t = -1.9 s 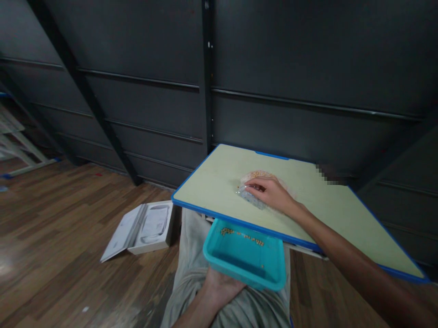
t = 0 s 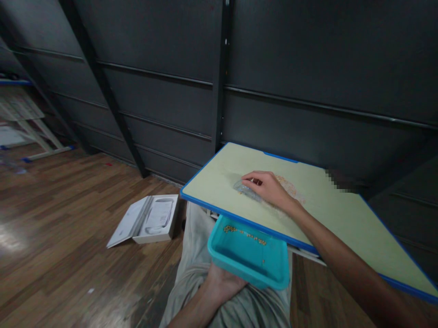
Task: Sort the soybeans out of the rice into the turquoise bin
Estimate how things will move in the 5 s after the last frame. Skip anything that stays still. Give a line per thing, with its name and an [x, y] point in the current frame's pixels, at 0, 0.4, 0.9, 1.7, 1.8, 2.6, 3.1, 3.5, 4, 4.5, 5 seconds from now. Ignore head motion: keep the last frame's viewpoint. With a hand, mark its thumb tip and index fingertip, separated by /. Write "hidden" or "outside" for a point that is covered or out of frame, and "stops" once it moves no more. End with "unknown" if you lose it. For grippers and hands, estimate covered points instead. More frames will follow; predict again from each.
clear plastic protractor: [246, 189] [245, 207] [269, 179] [307, 177] [306, 179] [282, 175] [279, 176] [276, 176] [272, 177] [270, 180] [268, 185]
left hand: [237, 238]/[251, 240] [230, 235]/[244, 232] [236, 242]/[244, 228] [231, 247]/[233, 245] [230, 245]/[234, 242] [229, 241]/[238, 243] [230, 242]/[239, 239] [230, 242]/[241, 234] stops
right hand: [243, 182]/[239, 184] [237, 201]/[235, 201] [267, 172]/[264, 172] [309, 170]/[305, 172] [308, 172]/[304, 173] [285, 170]/[279, 169] [281, 170]/[275, 169] [279, 171]/[272, 170] [274, 173]/[267, 173] [271, 175]/[264, 175] [269, 178]/[261, 178]

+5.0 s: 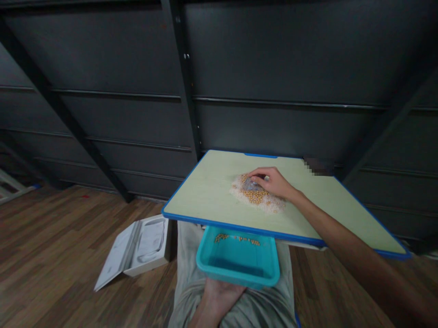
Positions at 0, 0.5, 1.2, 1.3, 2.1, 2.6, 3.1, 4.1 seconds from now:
clear plastic protractor: [253, 185] [250, 187] [250, 193] [250, 193] [244, 197] [249, 194] [248, 193] [246, 197]
right hand: [251, 178]/[245, 180] [249, 180]/[242, 181] [245, 185]/[239, 185] [244, 186]/[238, 186] [240, 192]/[236, 192] [244, 189]/[239, 193] [245, 186]/[239, 188] [239, 191]/[234, 191]

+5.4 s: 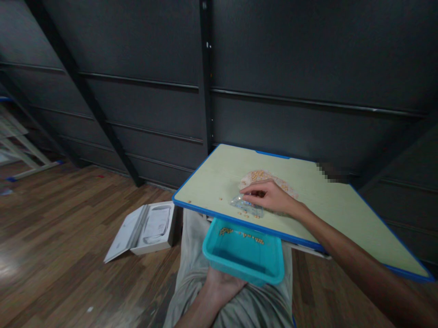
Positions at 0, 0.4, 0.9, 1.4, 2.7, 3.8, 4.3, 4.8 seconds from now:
turquoise plastic bin: [244, 251] [243, 250] [213, 242] [205, 238] [250, 256] [248, 252] stops
clear plastic protractor: [246, 204] [246, 213] [220, 189] [206, 200] [251, 204] [255, 197] [253, 202] [251, 205]
left hand: [235, 242]/[244, 241] [236, 240]/[245, 229] [200, 232]/[221, 229] [192, 231]/[210, 226] [239, 243]/[249, 236] [237, 241]/[247, 241] stops
right hand: [243, 198]/[237, 197] [241, 209]/[235, 207] [218, 183]/[212, 183] [199, 194]/[194, 195] [248, 197]/[243, 198] [251, 190]/[247, 190] [249, 194]/[244, 193] [247, 198]/[241, 198]

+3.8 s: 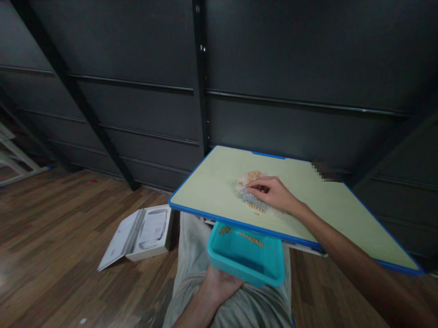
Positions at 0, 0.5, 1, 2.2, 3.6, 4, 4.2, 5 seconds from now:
turquoise plastic bin: [246, 253] [247, 254] [246, 254] [246, 254] [233, 247] [201, 239] [192, 236] [221, 246]
clear plastic protractor: [252, 198] [250, 203] [248, 206] [252, 196] [242, 208] [217, 192] [203, 191] [256, 183]
left hand: [235, 242]/[245, 243] [236, 242]/[246, 241] [235, 240]/[246, 240] [236, 242]/[247, 233] [223, 233]/[238, 226] [194, 235]/[210, 226] [184, 234]/[200, 225] [208, 243]/[220, 239]
right hand: [248, 191]/[243, 191] [246, 195]/[241, 195] [244, 200]/[238, 199] [248, 190]/[243, 189] [237, 202]/[231, 201] [213, 185]/[209, 187] [200, 185]/[197, 187] [250, 175]/[249, 177]

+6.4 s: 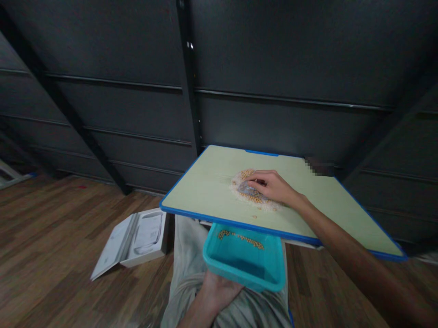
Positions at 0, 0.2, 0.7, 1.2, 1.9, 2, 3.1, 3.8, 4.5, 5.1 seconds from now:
turquoise plastic bin: [244, 257] [245, 257] [245, 256] [245, 256] [244, 256] [244, 256] [233, 250] [235, 252] stops
clear plastic protractor: [250, 190] [250, 192] [247, 197] [248, 201] [244, 211] [245, 212] [240, 212] [242, 209] [252, 188] [254, 183]
left hand: [233, 247]/[243, 236] [233, 247]/[243, 235] [234, 247]/[242, 238] [233, 247]/[242, 241] [234, 245]/[243, 243] [234, 244]/[243, 243] [220, 234]/[235, 226] [225, 240]/[235, 228] [228, 245]/[235, 236] [228, 244]/[236, 235]
right hand: [247, 183]/[241, 185] [245, 185]/[240, 187] [244, 190]/[239, 192] [241, 195]/[239, 196] [238, 205]/[236, 204] [237, 208]/[236, 207] [233, 207]/[228, 206] [235, 204]/[232, 201] [247, 182]/[242, 183] [252, 176]/[246, 177]

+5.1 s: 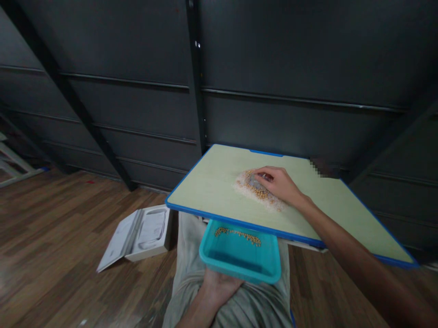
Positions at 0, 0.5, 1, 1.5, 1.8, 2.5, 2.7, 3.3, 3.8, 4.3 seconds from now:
clear plastic protractor: [258, 183] [253, 190] [252, 194] [251, 193] [249, 198] [251, 193] [250, 194] [248, 201] [248, 205] [243, 206]
right hand: [257, 176]/[250, 177] [249, 184]/[244, 183] [247, 188]/[242, 188] [247, 188]/[242, 188] [244, 194]/[239, 193] [248, 187]/[243, 188] [246, 189]/[241, 189] [244, 196]/[238, 196] [242, 199]/[237, 198] [238, 201]/[233, 198]

